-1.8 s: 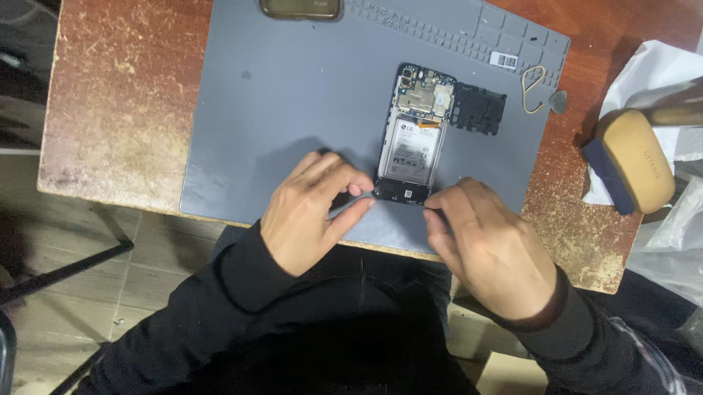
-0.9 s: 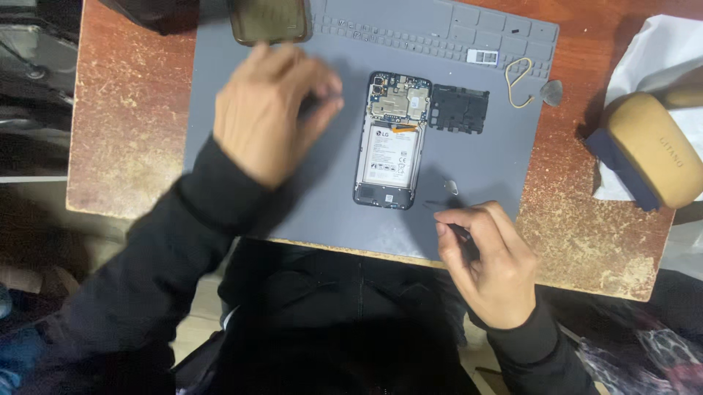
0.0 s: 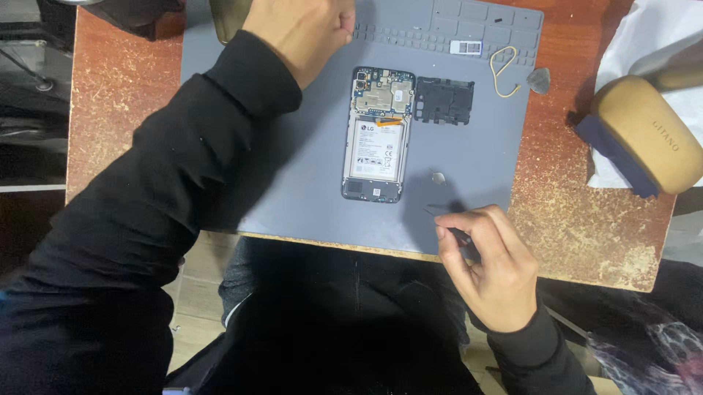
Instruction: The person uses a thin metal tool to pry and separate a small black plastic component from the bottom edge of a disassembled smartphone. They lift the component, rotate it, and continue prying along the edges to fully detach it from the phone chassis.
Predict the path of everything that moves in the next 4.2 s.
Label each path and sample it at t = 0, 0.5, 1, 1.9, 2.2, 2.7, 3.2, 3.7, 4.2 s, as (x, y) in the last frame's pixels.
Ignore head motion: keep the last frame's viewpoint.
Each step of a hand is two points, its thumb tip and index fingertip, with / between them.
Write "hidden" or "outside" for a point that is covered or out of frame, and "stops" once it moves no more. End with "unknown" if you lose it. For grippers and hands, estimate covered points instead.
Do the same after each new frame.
thin metal screwdriver with black handle: (456, 232) (457, 233) (446, 223) (449, 216) (448, 214) (448, 211) (450, 211) (452, 210) (458, 213)
left hand: (333, 21)/(331, 32) (338, 34)/(334, 42) (374, 199)/(374, 203) (398, 198)/(393, 199) (399, 196)/(392, 197) (399, 196)/(393, 196) (397, 198)/(390, 199) (399, 197)/(385, 202) (408, 201)/(404, 200)
right hand: (446, 225)/(444, 225) (446, 227)/(443, 225) (437, 217)/(434, 214) (437, 211)/(430, 209) (437, 210)/(430, 208) (439, 207)/(434, 207) (443, 205)/(436, 207) (447, 204)/(439, 206) (455, 205)/(447, 209)

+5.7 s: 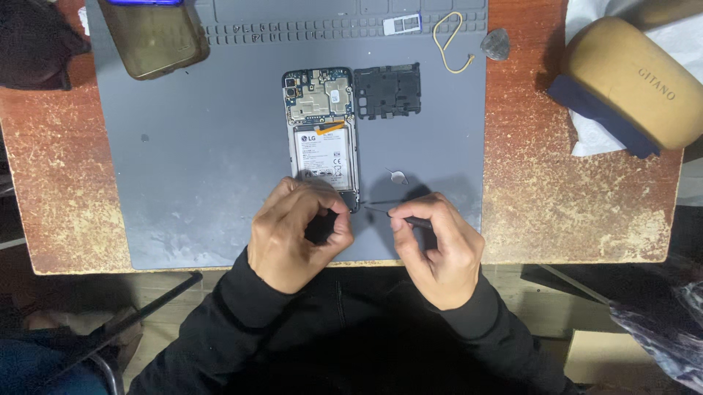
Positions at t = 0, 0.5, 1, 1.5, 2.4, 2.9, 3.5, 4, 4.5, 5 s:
thin metal screwdriver with black handle: (409, 218) (406, 221) (404, 225) (401, 226) (400, 226) (402, 228) (411, 222) (419, 221) (416, 227) (379, 249)
left hand: (342, 207)/(341, 214) (347, 215)/(346, 214) (346, 211)/(343, 216) (349, 210)/(346, 214) (352, 213)/(345, 225) (352, 213)/(344, 224) (354, 213)/(347, 219) (370, 208)/(367, 208) (356, 228)/(352, 226) (355, 252)/(369, 253)
right hand: (399, 213)/(394, 215) (396, 215)/(392, 217) (392, 219)/(387, 224) (389, 218)/(383, 221) (386, 220)/(380, 220) (387, 221)/(383, 222) (400, 215)/(395, 215) (412, 213)/(406, 215) (412, 221)/(398, 217) (362, 256)/(386, 259)

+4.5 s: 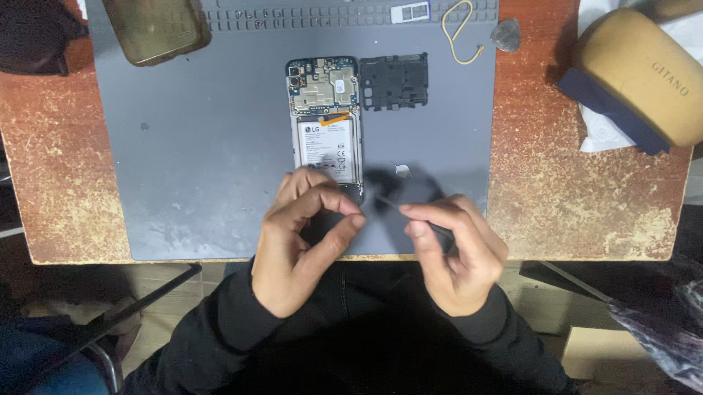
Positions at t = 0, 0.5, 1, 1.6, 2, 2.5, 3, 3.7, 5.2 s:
thin metal screwdriver with black handle: (423, 221) (385, 242) (365, 223) (374, 206) (380, 200) (381, 215) (365, 223) (386, 203) (417, 222)
left hand: (362, 220)/(357, 219) (361, 245)/(375, 246) (349, 229)/(354, 227) (344, 215)/(346, 208) (336, 207)/(336, 200) (339, 216)/(335, 214) (339, 222)/(335, 222) (340, 215)/(339, 217) (354, 216)/(351, 206)
right hand: (419, 215)/(404, 210) (367, 250)/(392, 252) (362, 223)/(368, 231) (360, 202)/(364, 202) (364, 200)/(366, 194) (371, 221)/(374, 217) (359, 225)/(361, 226) (378, 204)/(377, 201) (411, 218)/(406, 211)

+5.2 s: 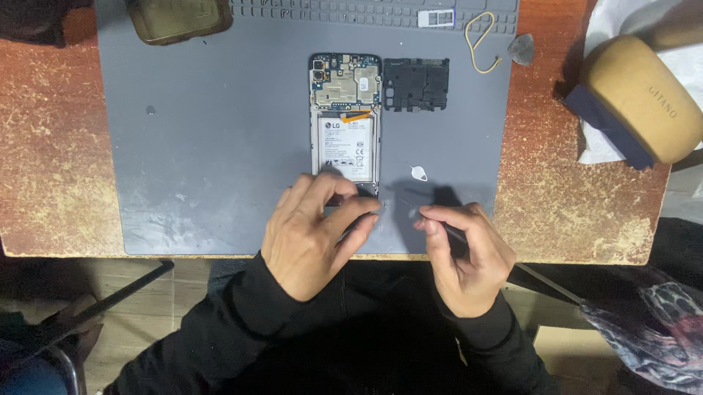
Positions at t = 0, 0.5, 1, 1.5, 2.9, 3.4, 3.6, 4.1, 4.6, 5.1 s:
left hand: (374, 215)/(371, 204) (392, 202)/(378, 209) (381, 202)/(372, 199) (375, 200)/(371, 199) (379, 199)/(376, 193) (378, 194)/(372, 185) (379, 194)/(375, 186) (373, 194)/(375, 186) (384, 209)/(379, 208) (376, 202)/(370, 198)
right hand: (433, 219)/(427, 211) (435, 228)/(432, 226) (437, 226)/(430, 223) (423, 219)/(418, 218) (422, 218)/(416, 214) (426, 215)/(419, 213) (425, 217)/(418, 213) (424, 217)/(417, 213) (428, 215)/(423, 213) (431, 217)/(423, 216)

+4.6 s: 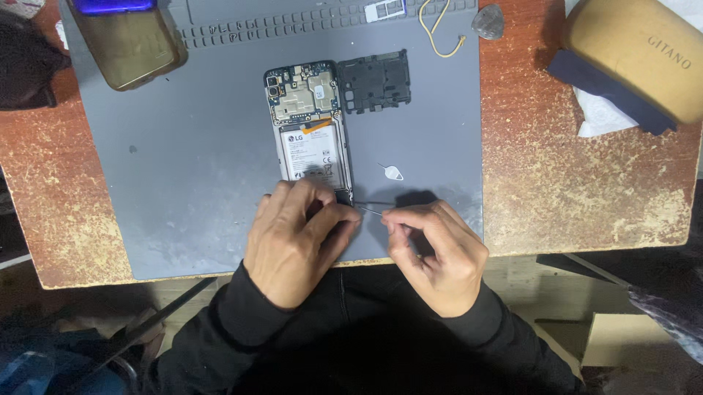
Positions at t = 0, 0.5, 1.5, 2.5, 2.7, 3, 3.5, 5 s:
left hand: (356, 214)/(349, 214) (347, 208)/(337, 205) (346, 203)/(339, 200) stops

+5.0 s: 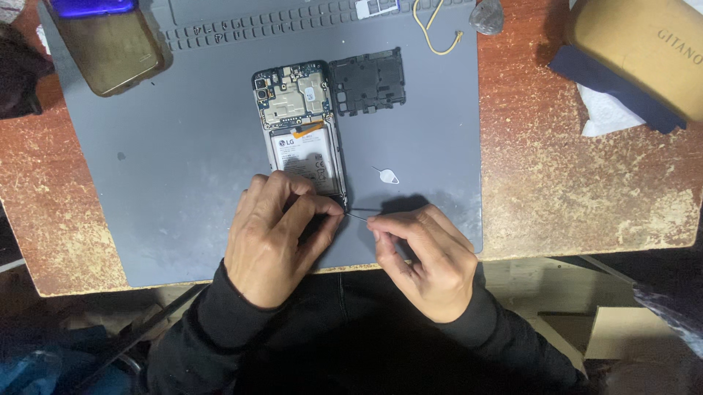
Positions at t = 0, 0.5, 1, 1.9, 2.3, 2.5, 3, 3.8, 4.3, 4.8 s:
thin metal screwdriver with black handle: (384, 227) (386, 227) (387, 228) (376, 227) (372, 228) (373, 227) (376, 227) (346, 216) (342, 218) (341, 221)
left hand: (338, 210)/(332, 206) (337, 210)/(331, 208) (338, 212)/(333, 208) (331, 220)/(318, 207) (327, 219)/(316, 208) (326, 220)/(315, 208) (328, 221)/(315, 209) (323, 224)/(313, 214) (322, 226)/(310, 216) (319, 228)/(308, 220)
right hand: (383, 226)/(375, 225) (385, 223)/(375, 224) (384, 225)/(377, 226) (367, 224)/(367, 223) (364, 223)/(364, 223) (366, 222)/(364, 221) (369, 221)/(367, 223) (360, 231)/(351, 222) (351, 222)/(362, 222) (342, 227)/(368, 233)

